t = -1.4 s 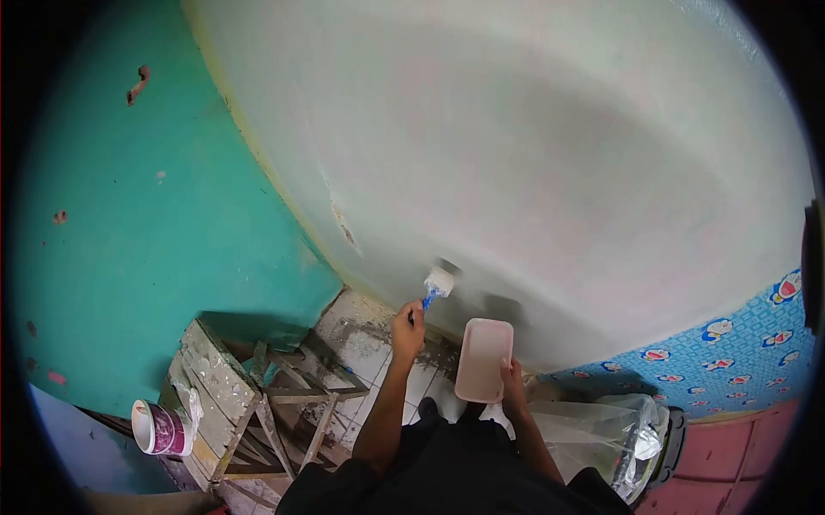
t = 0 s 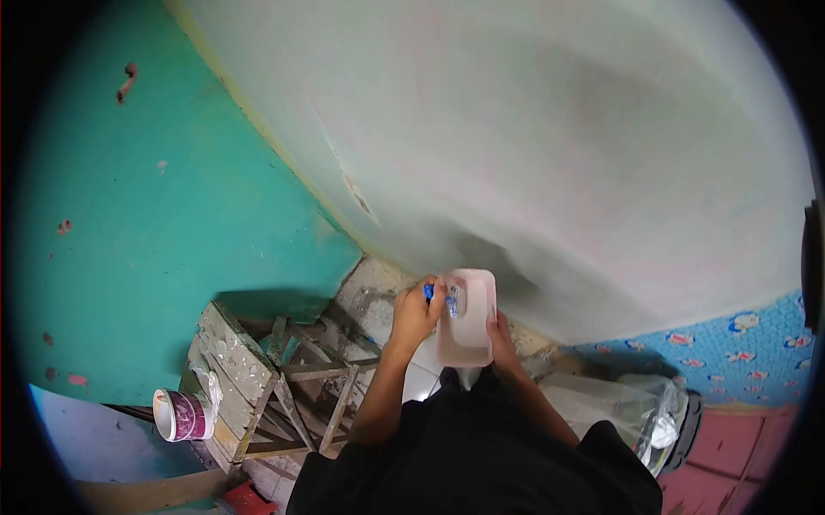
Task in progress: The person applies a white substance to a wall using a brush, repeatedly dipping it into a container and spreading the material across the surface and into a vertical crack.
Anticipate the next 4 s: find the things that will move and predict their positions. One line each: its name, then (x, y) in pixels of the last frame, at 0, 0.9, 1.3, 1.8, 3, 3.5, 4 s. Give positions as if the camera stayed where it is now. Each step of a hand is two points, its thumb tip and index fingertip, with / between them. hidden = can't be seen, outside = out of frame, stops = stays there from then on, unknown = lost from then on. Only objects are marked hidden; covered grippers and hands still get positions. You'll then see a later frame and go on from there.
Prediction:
blue-handled paintbrush: (446, 303) (418, 210) (333, 3) hidden (358, 53) (393, 41) (431, 32)
pink rectangular plastic container: (467, 318) (460, 263) (448, 262) (440, 275) (445, 285) (465, 288) (467, 297)
left hand: (441, 283)/(437, 291) (405, 224)/(414, 206) (316, 8)/outside unknown
right hand: (490, 318)/(487, 307) (486, 263)/(488, 258) (471, 264)/(471, 262) (459, 277)/(466, 276) (464, 285)/(470, 283) (484, 289)/(484, 286) (488, 296)/(491, 296)

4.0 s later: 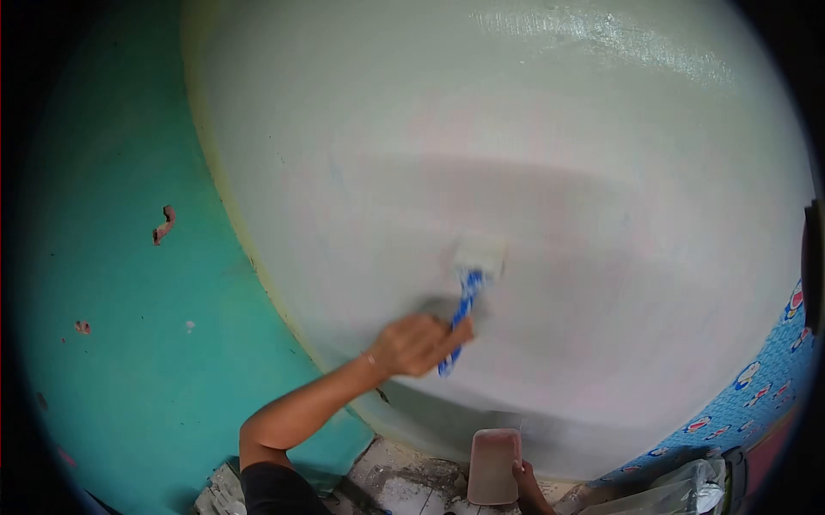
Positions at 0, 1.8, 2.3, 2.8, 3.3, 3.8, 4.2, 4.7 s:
blue-handled paintbrush: (470, 286) (425, 288) (408, 281) (394, 275) (384, 289) (395, 310) (403, 325) (387, 300)
pink rectangular plastic container: (495, 467) hidden hidden (468, 463) (458, 466) (462, 467) (464, 472) (438, 470)
left hand: (461, 333)/(469, 324) (417, 295)/(423, 287) outside (383, 310)/(383, 299) (378, 295)/(383, 286) (277, 10)/(273, 2) (399, 355)/(396, 345) (327, 223)/(331, 216)

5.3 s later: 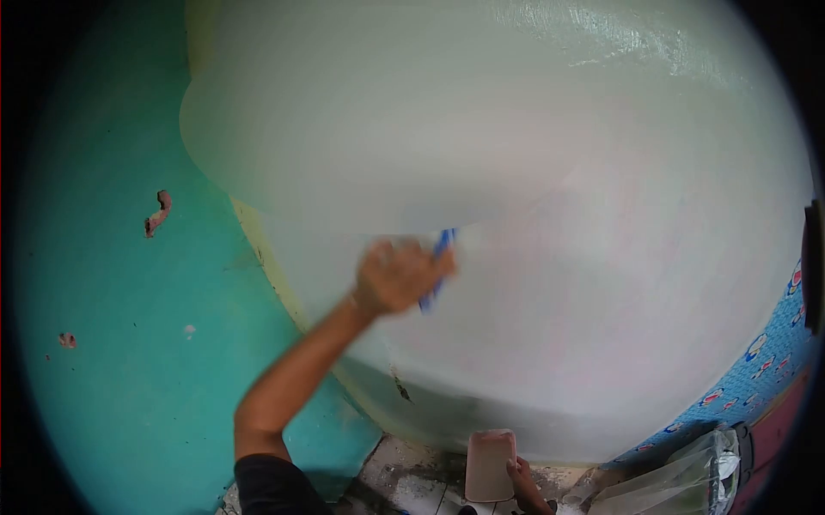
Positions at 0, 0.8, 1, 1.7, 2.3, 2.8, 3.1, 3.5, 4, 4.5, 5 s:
blue-handled paintbrush: (445, 243) (435, 33) (447, 107) (467, 302) (460, 144) (511, 336) (479, 66) (493, 384) (439, 220) (466, 353) (431, 262)
left hand: (445, 265)/(446, 252) (428, 7)/(424, 1) outside (461, 312)/(466, 304) (461, 189)/(459, 176) (501, 346)/(508, 336) (476, 113)/(478, 96) (482, 404)/(487, 396) (425, 231)/(429, 219) (458, 383)/(462, 376) (424, 292)/(430, 278)

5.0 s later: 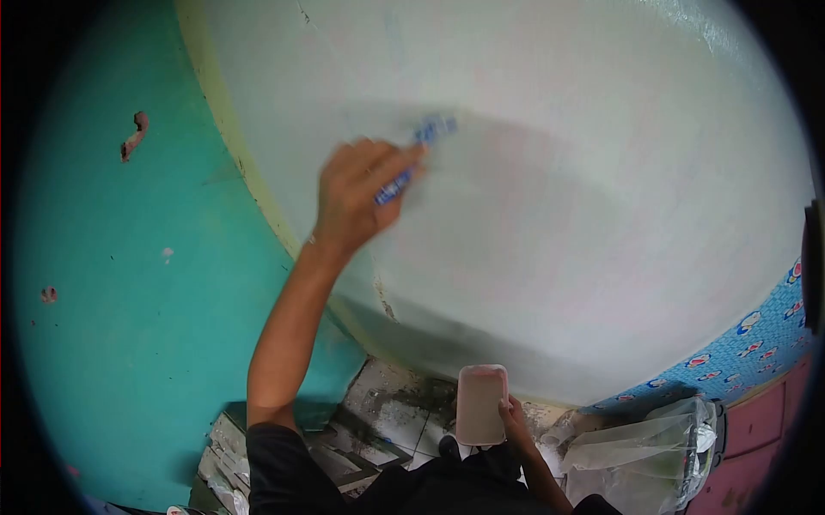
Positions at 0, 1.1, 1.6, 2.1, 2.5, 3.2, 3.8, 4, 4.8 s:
blue-handled paintbrush: (424, 139) (442, 374) (448, 384) (438, 383) (455, 391) (463, 306) (458, 321) (468, 282) (465, 350)
pink rectangular plastic container: (482, 406) (481, 392) (458, 399) (467, 395) (499, 376) (535, 377) (554, 381) (550, 379) (562, 381)
left hand: (415, 175)/(422, 156) (429, 371)/(429, 370) (446, 377)/(441, 380) (426, 376)/(426, 381) (430, 403)/(437, 406) (457, 323)/(455, 324) (449, 328)/(450, 342) (453, 295)/(459, 315) (461, 362)/(461, 369)
right hand: (503, 402)/(503, 395) (502, 390)/(502, 383) (479, 396)/(478, 388) (489, 394)/(487, 389) (522, 376)/(517, 375) (559, 377)/(554, 373) (576, 384)/(568, 381) (574, 379)/(564, 377) (585, 381)/(576, 378)

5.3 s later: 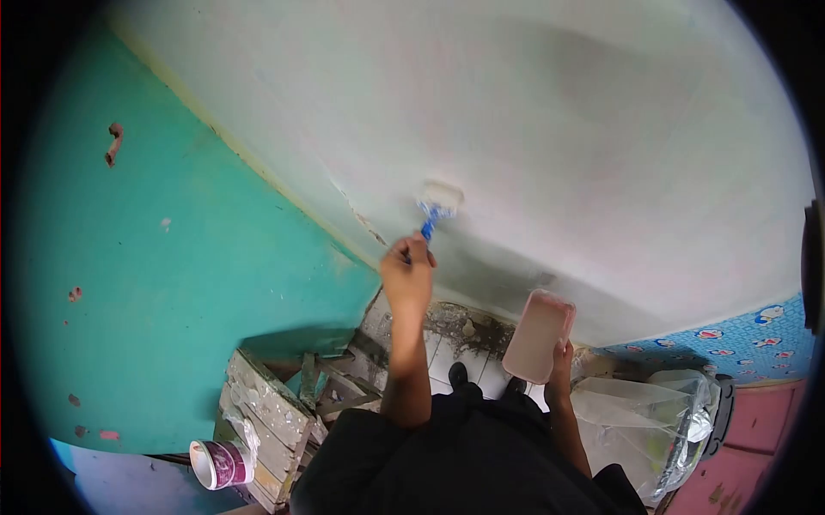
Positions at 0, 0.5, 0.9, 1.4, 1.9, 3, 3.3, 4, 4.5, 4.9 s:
blue-handled paintbrush: (433, 216) (448, 249) (435, 273) (383, 201) (428, 280) (434, 279) (440, 270) (453, 283) (460, 283) (441, 261)
pink rectangular plastic container: (539, 336) (541, 339) (551, 346) (520, 341) (518, 347) (528, 347) (527, 350) (518, 350) (520, 360) (520, 347)
left hand: (417, 233)/(429, 256) (442, 271)/(447, 272) (427, 284)/(431, 296) (373, 234)/(386, 242) (422, 288)/(427, 300) (426, 291)/(428, 301) (433, 277)/(436, 286) (448, 296)/(454, 305) (454, 294)/(458, 307) (440, 283)/(449, 289)
right hand: (562, 342)/(556, 336) (566, 342)/(564, 333) (574, 348)/(574, 338) (541, 344)/(541, 337) (538, 349)/(537, 344) (548, 348)/(548, 343) (547, 351)/(550, 344) (533, 348)/(537, 338) (534, 356)/(539, 348) (535, 345)/(538, 335)

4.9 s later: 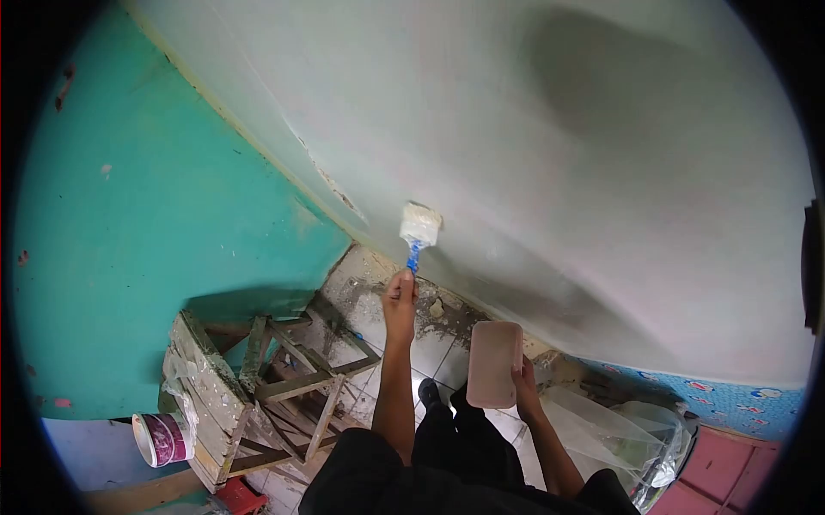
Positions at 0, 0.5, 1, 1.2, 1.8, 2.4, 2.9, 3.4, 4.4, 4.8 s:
blue-handled paintbrush: (415, 247) (429, 285) (404, 234) (433, 258) (422, 268) (414, 267) (399, 251) (409, 273) (359, 346) (382, 355)
pink rectangular plastic container: (495, 364) (493, 368) (493, 369) (490, 371) (484, 383) (448, 371) (438, 381) (438, 379) (408, 365) (405, 375)
left hand: (409, 275)/(420, 284) (423, 291)/(424, 301) (391, 274)/(406, 283) (422, 279)/(428, 281) (411, 278)/(411, 293) (406, 281)/(408, 284) (386, 269)/(393, 282) (402, 284)/(405, 293) (351, 335)/(349, 335) (380, 343)/(373, 347)
right hand: (514, 367)/(518, 353) (511, 373)/(517, 357) (514, 373)/(519, 357) (511, 374)/(517, 356) (502, 385)/(510, 367) (467, 375)/(472, 362) (455, 386)/(462, 375) (455, 385)/(463, 373) (426, 375)/(437, 358) (425, 384)/(437, 366)

